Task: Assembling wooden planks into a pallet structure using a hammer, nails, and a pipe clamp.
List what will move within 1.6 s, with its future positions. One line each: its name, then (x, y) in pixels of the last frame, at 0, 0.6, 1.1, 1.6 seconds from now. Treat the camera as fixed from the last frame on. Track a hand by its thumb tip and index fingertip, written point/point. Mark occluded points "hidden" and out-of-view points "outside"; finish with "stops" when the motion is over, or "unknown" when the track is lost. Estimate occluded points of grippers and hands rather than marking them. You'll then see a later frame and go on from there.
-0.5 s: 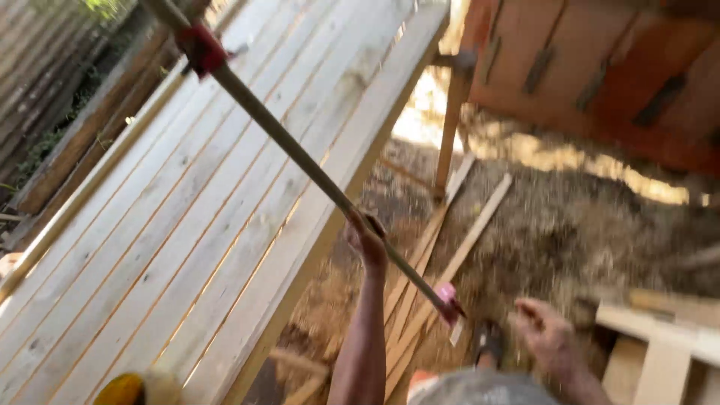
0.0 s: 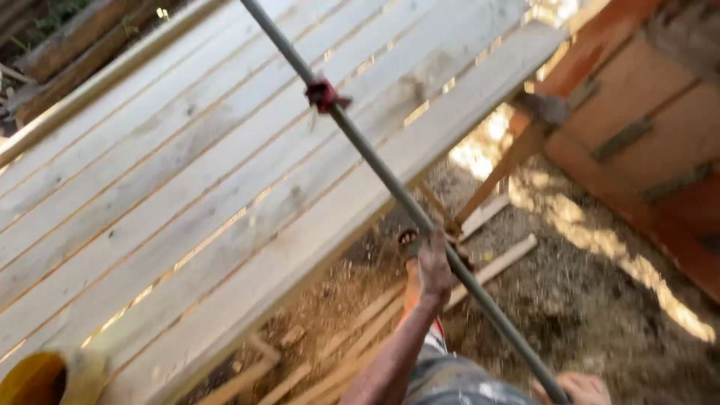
long steel pipe clamp with red jaws: (382, 174) (406, 140) (602, 35) (443, 116)
left hand: (434, 219)/(453, 235) (448, 154)/(452, 168) (576, 37)/(562, 44) (374, 57)/(349, 43)
right hand: (530, 361)/(549, 355) (543, 343)/(576, 356) (698, 358)/(711, 348) (616, 284)/(615, 278)

